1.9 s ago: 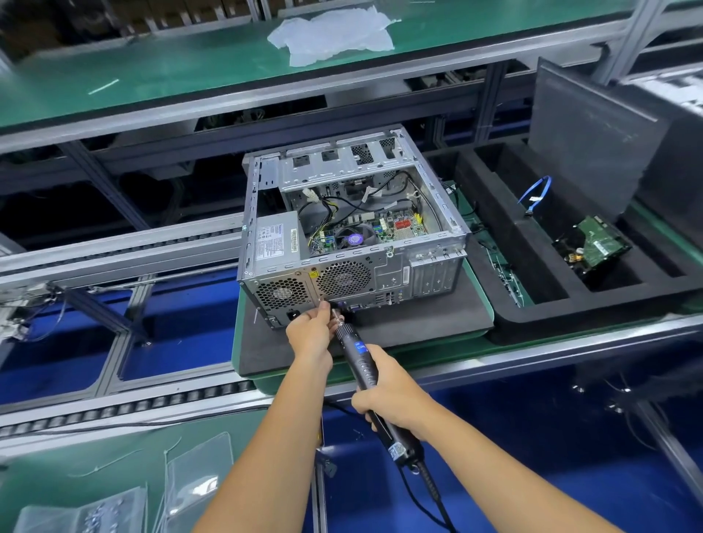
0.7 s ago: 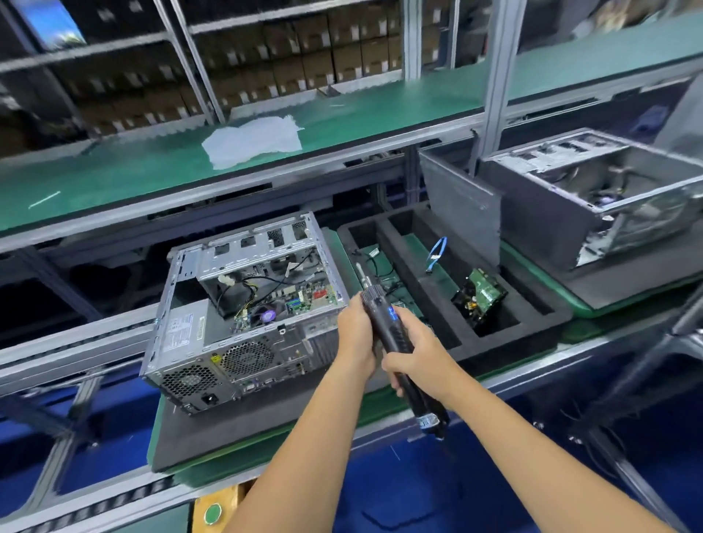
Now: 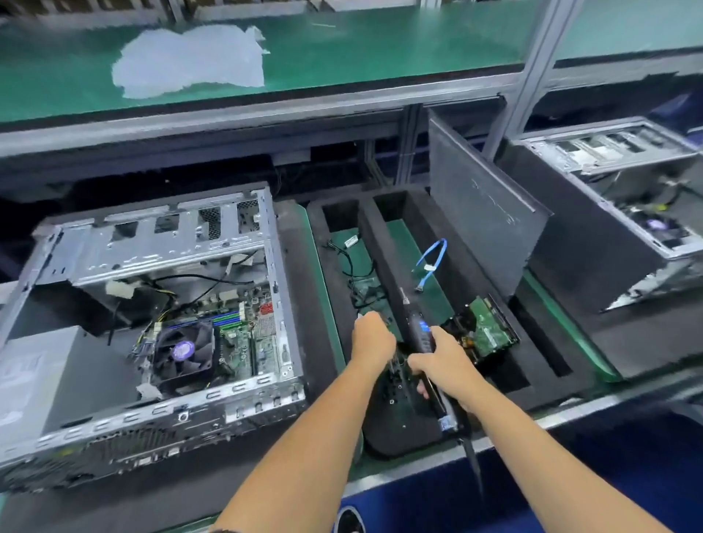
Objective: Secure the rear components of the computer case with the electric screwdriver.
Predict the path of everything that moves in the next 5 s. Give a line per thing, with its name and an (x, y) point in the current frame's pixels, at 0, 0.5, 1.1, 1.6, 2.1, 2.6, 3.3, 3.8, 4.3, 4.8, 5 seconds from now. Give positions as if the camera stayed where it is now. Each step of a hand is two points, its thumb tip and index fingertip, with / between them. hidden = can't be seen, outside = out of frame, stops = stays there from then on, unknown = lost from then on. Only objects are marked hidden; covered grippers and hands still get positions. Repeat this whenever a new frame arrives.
black corded electric screwdriver: (429, 366) (423, 341) (429, 337) (430, 336) (430, 338) (431, 338) (430, 334) stops
left hand: (376, 334)/(383, 331) (398, 301)/(400, 309) (387, 310)/(393, 314) (390, 312)/(391, 313) (389, 312)/(392, 316) (378, 310)/(371, 301) (371, 268)/(379, 264) (371, 280)/(370, 264) (379, 348)/(378, 347) (389, 367)/(381, 350) (393, 347)/(372, 327)
right hand: (409, 365)/(419, 346) (411, 342)/(409, 326) (416, 339)/(419, 327) stops

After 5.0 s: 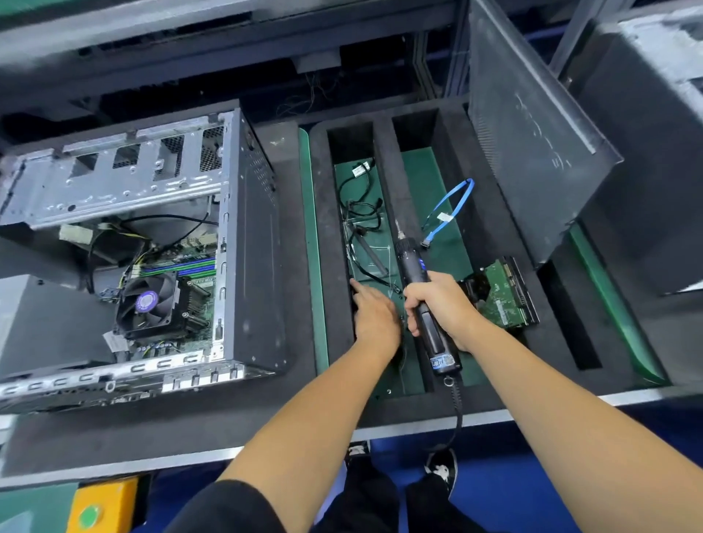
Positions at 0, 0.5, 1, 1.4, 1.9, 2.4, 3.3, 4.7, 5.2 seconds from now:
left hand: (387, 308)/(366, 284) (394, 313)/(386, 296) (375, 302)/(366, 272) (377, 293)/(375, 290) (377, 291)/(371, 284) (374, 304)/(372, 297) (376, 325)/(374, 325) (376, 307)/(382, 309) (381, 315)/(383, 314)

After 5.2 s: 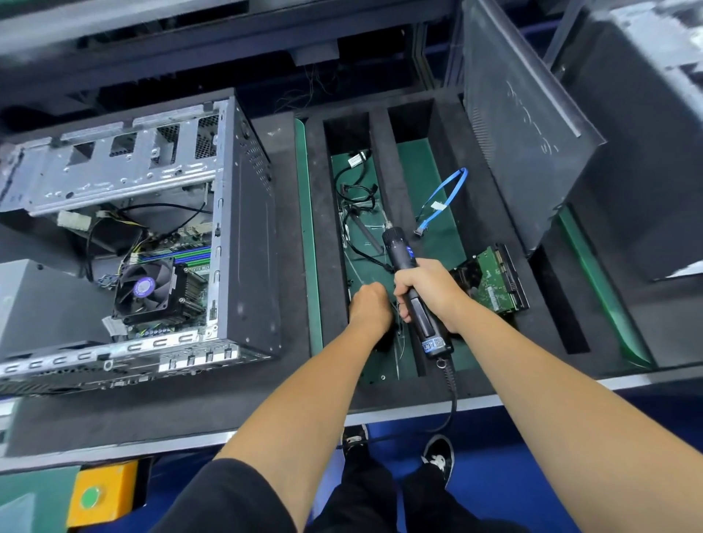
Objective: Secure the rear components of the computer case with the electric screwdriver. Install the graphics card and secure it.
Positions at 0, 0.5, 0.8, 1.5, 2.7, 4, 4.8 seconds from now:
left hand: (376, 302)/(378, 302) (370, 270)/(368, 271) (360, 271)/(365, 270) (368, 280)/(371, 284) (369, 284)/(369, 280) (382, 324)/(395, 315) (389, 296)/(393, 300)

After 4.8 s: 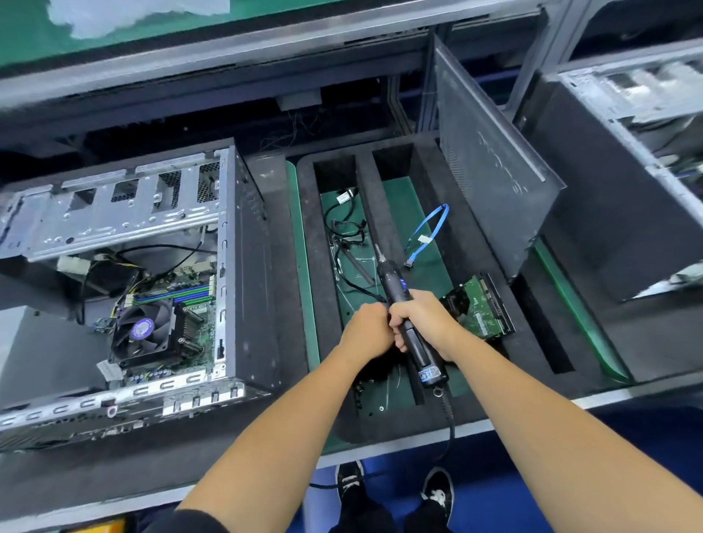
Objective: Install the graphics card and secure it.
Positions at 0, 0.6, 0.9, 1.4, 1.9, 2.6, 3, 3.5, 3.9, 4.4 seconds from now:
black corded electric screwdriver: (410, 321) (488, 267) (477, 274) (494, 195) (396, 194) (174, 282) (188, 281) (191, 249) (190, 243) (211, 248)
hard drive with green circuit board: (477, 309) (489, 316) (479, 324) (427, 223) (301, 200) (98, 274) (98, 283) (100, 242) (96, 282) (142, 301)
left hand: (385, 326)/(389, 330) (495, 356)/(482, 289) (493, 326)/(490, 305) (458, 204)/(392, 153) (304, 93)/(242, 129) (69, 231)/(95, 243) (72, 249)/(85, 253) (65, 261)/(73, 253) (70, 270)/(84, 274) (125, 308)/(138, 304)
right hand: (391, 324)/(394, 315) (461, 260)/(479, 252) (448, 268)/(466, 260) (454, 181)/(467, 178) (326, 209)/(357, 176) (132, 302)/(151, 270) (108, 271)/(152, 262) (132, 245)/(162, 234) (142, 257)/(160, 236) (164, 239)/(182, 237)

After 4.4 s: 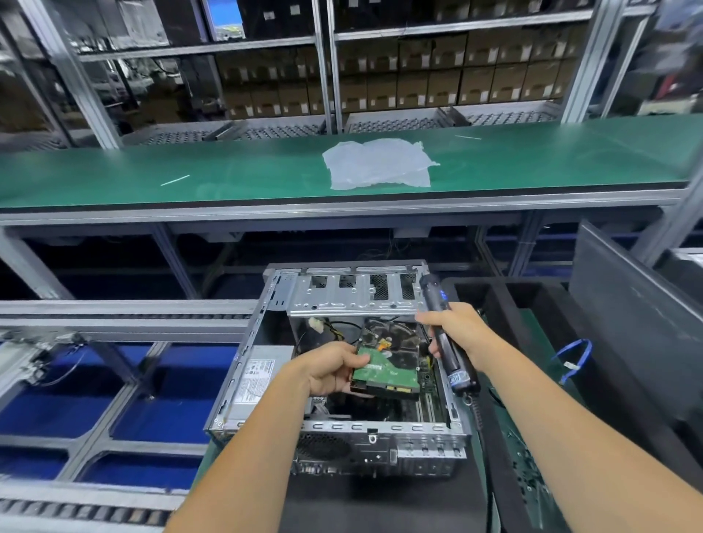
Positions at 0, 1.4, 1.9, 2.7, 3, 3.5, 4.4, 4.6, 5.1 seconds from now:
black corded electric screwdriver: (446, 332) (439, 328) (439, 329) (438, 330) (439, 330) (536, 365) (574, 418) stops
hard drive with green circuit board: (388, 359) (399, 347) (399, 337) (397, 320) (397, 319) (393, 311) stops
left hand: (371, 363)/(376, 362) (381, 340)/(391, 343) (381, 327)/(390, 332) (387, 328)/(387, 330) (405, 327)/(402, 342) (510, 302)/(503, 324) (530, 443)/(527, 436) (528, 442)/(529, 440) (531, 450)/(532, 443)
right hand: (415, 319)/(424, 321) (413, 320)/(420, 323) (414, 320)/(420, 322) (413, 319)/(420, 320) (412, 319)/(419, 321) (499, 348)/(508, 349) (554, 417)/(560, 415) (555, 415)/(562, 412) (550, 412)/(556, 410)

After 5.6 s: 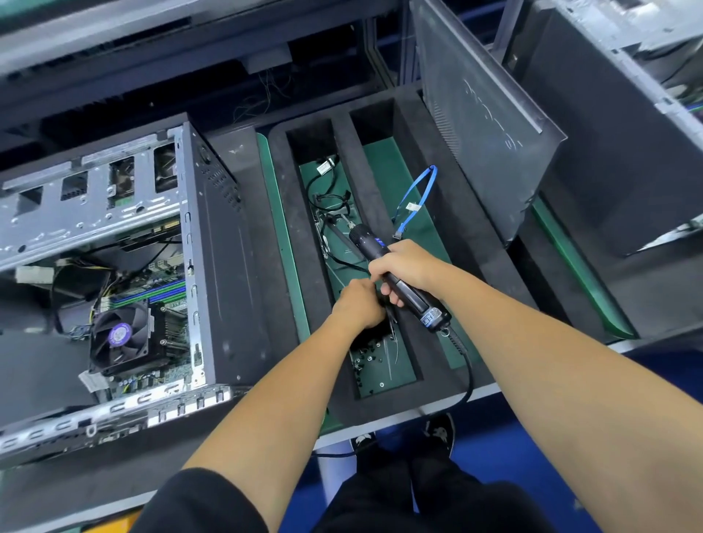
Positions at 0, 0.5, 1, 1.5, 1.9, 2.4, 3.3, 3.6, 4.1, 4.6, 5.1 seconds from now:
black corded electric screwdriver: (397, 276) (397, 275) (398, 274) (398, 275) (398, 273) (398, 275) (394, 276) (357, 200) (158, 84) outside outside
left hand: (375, 302)/(375, 293) (362, 287)/(362, 284) (358, 291)/(364, 284) (359, 297)/(367, 287) (358, 301)/(364, 293) (360, 297)/(367, 291) (339, 255)/(349, 255) (286, 159)/(303, 166) (128, 110)/(116, 84) (53, 164)/(30, 165) (75, 196)/(84, 194)
right hand: (373, 278)/(378, 273) (374, 280)/(379, 274) (376, 279)/(383, 273) (376, 279)/(381, 273) (376, 279)/(383, 272) (375, 279)/(381, 274) (365, 271)/(369, 265) (324, 185)/(333, 171) (128, 53)/(82, 55) outside outside

